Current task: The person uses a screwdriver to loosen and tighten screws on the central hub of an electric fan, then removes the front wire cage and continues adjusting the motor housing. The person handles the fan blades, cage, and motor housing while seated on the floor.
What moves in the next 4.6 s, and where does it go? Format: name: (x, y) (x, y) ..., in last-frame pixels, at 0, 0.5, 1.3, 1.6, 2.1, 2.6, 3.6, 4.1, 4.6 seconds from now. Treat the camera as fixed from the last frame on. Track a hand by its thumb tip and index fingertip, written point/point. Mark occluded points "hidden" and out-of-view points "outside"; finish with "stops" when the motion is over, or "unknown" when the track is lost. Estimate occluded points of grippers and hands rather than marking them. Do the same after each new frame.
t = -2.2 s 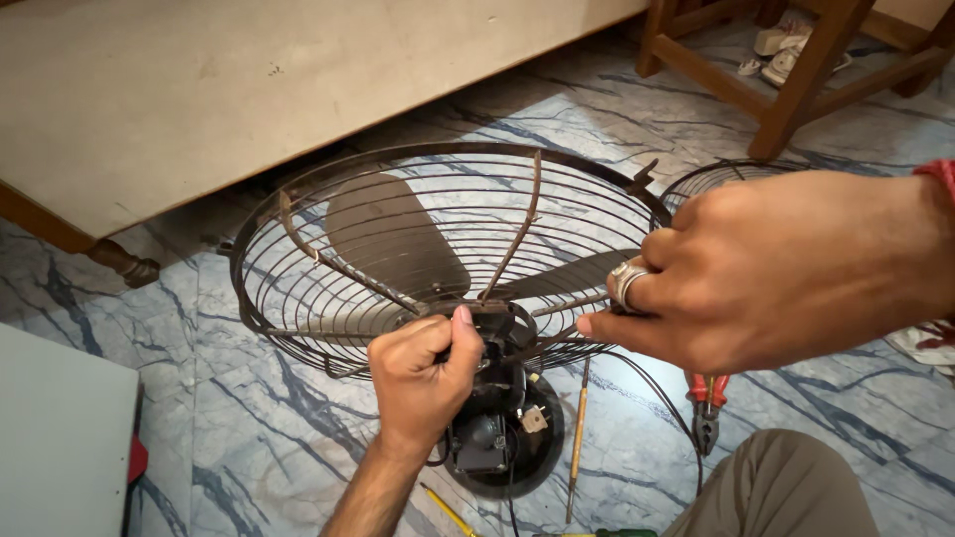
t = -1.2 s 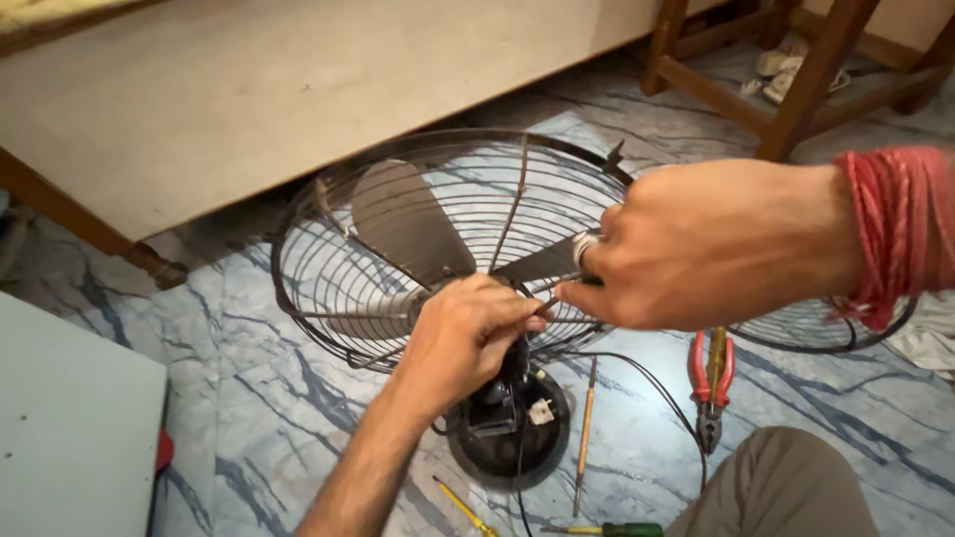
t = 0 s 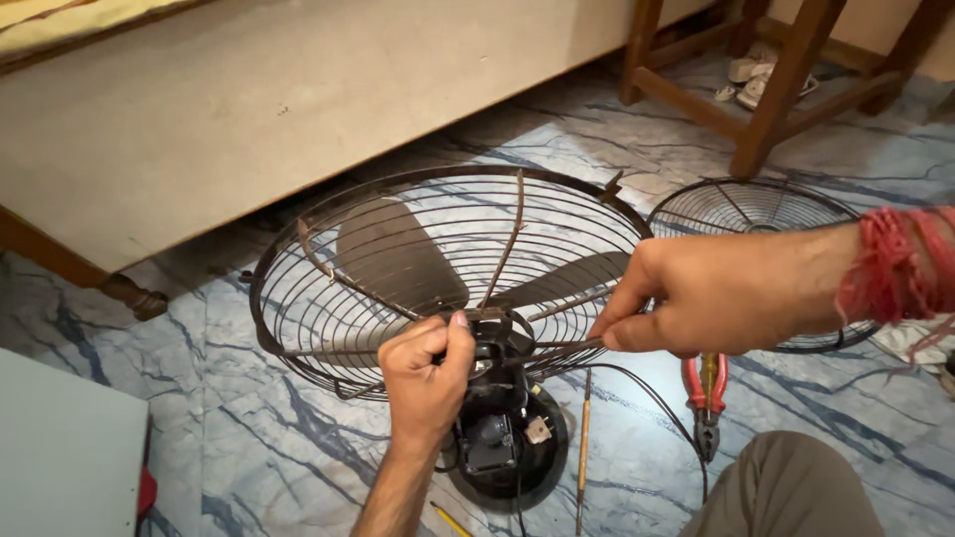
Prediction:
long black-handled screwdriver: (600, 342) (587, 341) (577, 323) (649, 346) (694, 357) (645, 367) (621, 325) (616, 333) (600, 332)
right hand: (588, 344)/(583, 348) (654, 359)/(620, 327) (652, 310)/(578, 293) (668, 372)/(652, 328) (684, 373)/(699, 376) (654, 375)/(661, 381) (649, 323)/(631, 324) (631, 346)/(613, 336) (710, 343)/(592, 318)

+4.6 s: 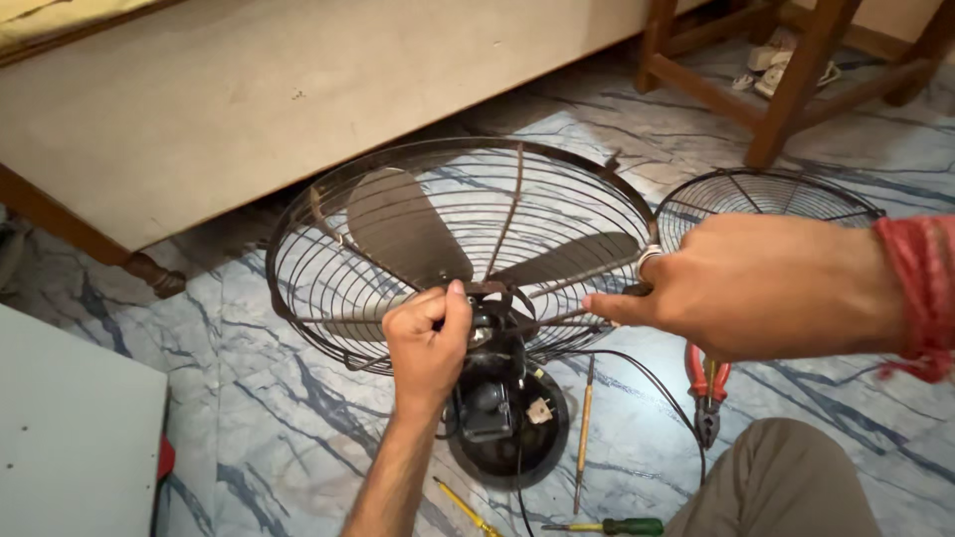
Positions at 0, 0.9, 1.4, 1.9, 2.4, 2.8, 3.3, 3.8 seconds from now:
black electric table fan: (477, 307) (479, 314) (481, 318) (485, 314) (437, 372) (412, 390) (425, 404) (458, 410)
long black-handled screwdriver: (594, 309) (624, 386) (611, 407) (639, 379) (604, 369) (588, 379) (628, 406) (625, 426)
left hand: (459, 286)/(452, 321) (479, 318)/(471, 306) (480, 318)/(475, 310) (495, 354)/(461, 299) (300, 411)/(101, 487) (309, 470)/(287, 440) (465, 528)/(421, 476) (502, 492)/(446, 432)
right hand: (700, 320)/(587, 295) (625, 414)/(636, 402) (617, 434)/(622, 419) (649, 411)/(643, 393) (577, 422)/(595, 382) (594, 426)/(585, 385) (656, 433)/(646, 416) (647, 447)/(642, 426)

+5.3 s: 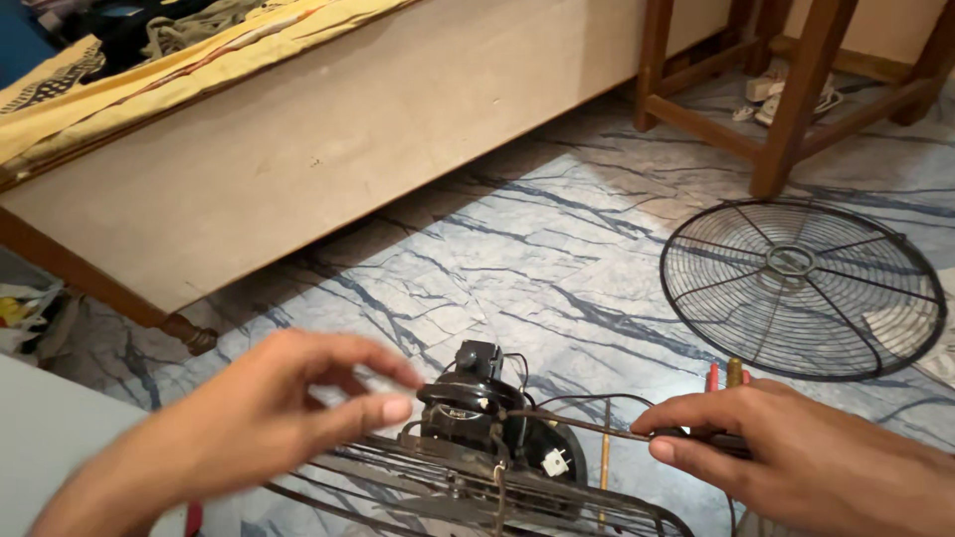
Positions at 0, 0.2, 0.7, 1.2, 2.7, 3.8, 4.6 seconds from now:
long black-handled screwdriver: (630, 434) (625, 431) (618, 434) (611, 426) (620, 435) (592, 428) (571, 416)
left hand: (404, 416)/(423, 395) (435, 410)/(459, 375) (439, 408)/(440, 390) (453, 400)/(438, 421) (480, 407)/(480, 422) (482, 404)/(490, 415) (505, 411)/(541, 415)
right hand: (648, 457)/(648, 445) (649, 454)/(636, 440) (653, 459)/(645, 455) (613, 429)/(607, 427) (659, 458)/(637, 448) (673, 436)/(611, 432) (595, 453)/(617, 404)

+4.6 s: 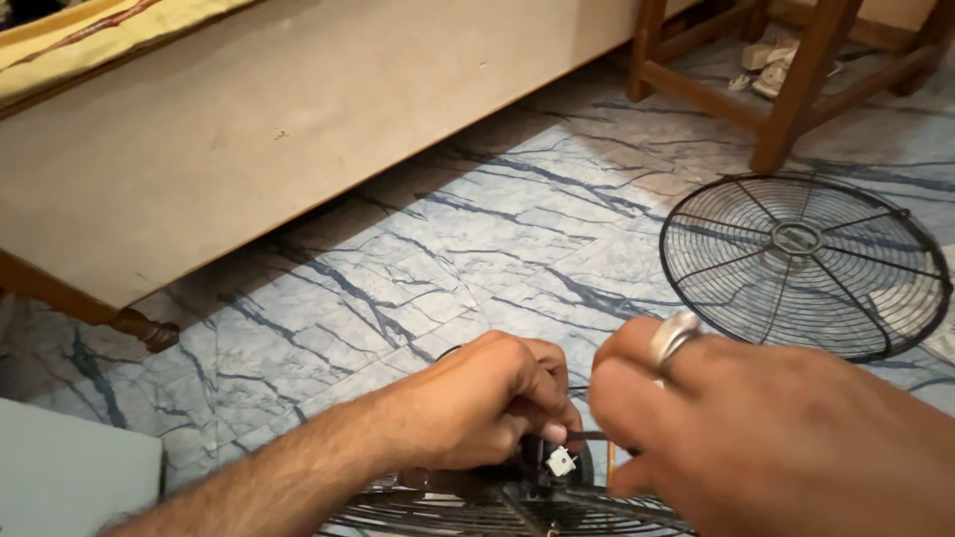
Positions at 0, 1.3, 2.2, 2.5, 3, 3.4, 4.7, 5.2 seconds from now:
long black-handled screwdriver: (604, 437) (656, 420) (660, 404) (665, 408) (655, 405) (660, 412) (668, 419) (707, 421)
left hand: (526, 430)/(569, 435) (443, 445)/(463, 410) stops
right hand: (636, 481)/(658, 423) (737, 436)/(743, 402) (759, 412)/(763, 355) (723, 424)/(757, 348) (736, 425)/(757, 346) (781, 412)/(765, 360) (772, 463)/(790, 393) (802, 447)/(841, 390)

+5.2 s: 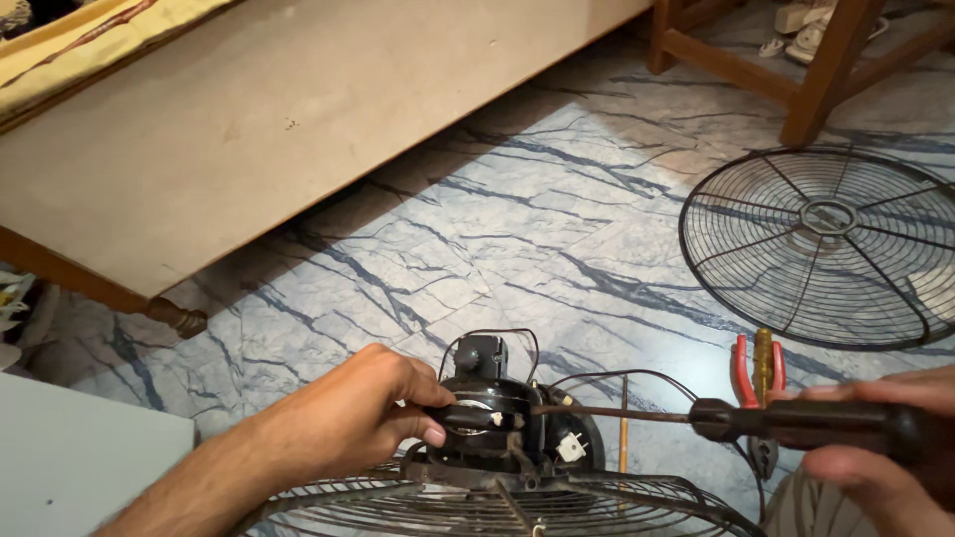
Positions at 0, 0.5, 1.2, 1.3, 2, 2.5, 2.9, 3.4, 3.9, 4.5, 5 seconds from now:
black electric table fan: (489, 453) (487, 455) (491, 455) (492, 452) (498, 439) (501, 439) (500, 439) (502, 443) (500, 448) (508, 437) (502, 451)
long black-handled screwdriver: (719, 419) (698, 432) (690, 429) (683, 424) (668, 432) (668, 420) (683, 420) (695, 426) (687, 375) (680, 391) (768, 329)
left hand: (444, 441)/(459, 402) (443, 443)/(463, 408) (454, 439)/(475, 404) (467, 437)/(481, 411) (491, 424)/(477, 432) (479, 421)/(483, 422) (486, 418)/(475, 422) (484, 424)/(484, 426) (484, 427)/(487, 425) (464, 426)/(490, 419) (468, 437)/(482, 426)
right hand: (820, 450)/(866, 389) (783, 458)/(834, 391) (710, 452)/(698, 395) (697, 437)/(688, 406) (712, 442)/(713, 447) (712, 454)/(698, 434) (751, 412)/(670, 412) (745, 453)/(704, 398) (856, 182)/(846, 260) (799, 262)/(802, 332) (903, 241)/(906, 305)

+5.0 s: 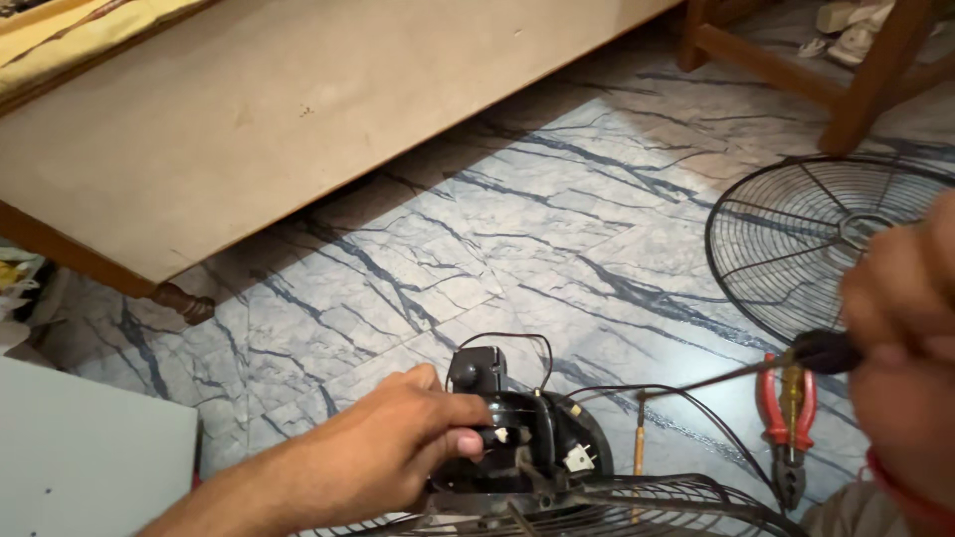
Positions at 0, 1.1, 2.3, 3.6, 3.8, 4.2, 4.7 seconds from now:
black electric table fan: (504, 465) outside outside outside outside outside (515, 504)
long black-handled screwdriver: (806, 354) hidden (698, 434) stops
left hand: (469, 450)/(484, 437) outside outside outside outside outside (359, 535)/(420, 510)
right hand: outside (715, 366)/(735, 372) (772, 411)/(776, 400) (869, 335)/(802, 369) (861, 337)/(811, 361) (744, 402)/(760, 375) (710, 429)/(735, 385)

